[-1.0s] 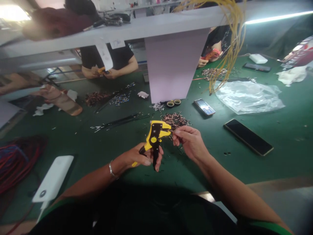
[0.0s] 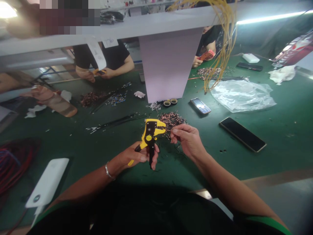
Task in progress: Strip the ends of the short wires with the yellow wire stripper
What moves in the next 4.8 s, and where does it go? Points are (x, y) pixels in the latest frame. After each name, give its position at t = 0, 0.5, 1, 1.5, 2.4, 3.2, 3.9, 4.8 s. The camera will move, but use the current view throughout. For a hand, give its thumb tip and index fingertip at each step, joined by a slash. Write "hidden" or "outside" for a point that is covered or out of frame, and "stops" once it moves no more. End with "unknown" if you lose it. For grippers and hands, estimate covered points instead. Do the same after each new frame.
left hand: (145, 161)/(159, 152) (147, 162)/(157, 153) (148, 161)/(156, 153) (149, 161)/(154, 154) (149, 162)/(156, 153) (149, 162)/(156, 153) (151, 161)/(154, 155) (153, 159)/(152, 154)

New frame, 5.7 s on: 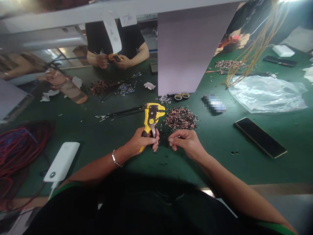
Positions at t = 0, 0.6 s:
small bunch of short black wires: (168, 138) (182, 128)
right hand: (169, 140)/(170, 141) (183, 127)/(184, 129)

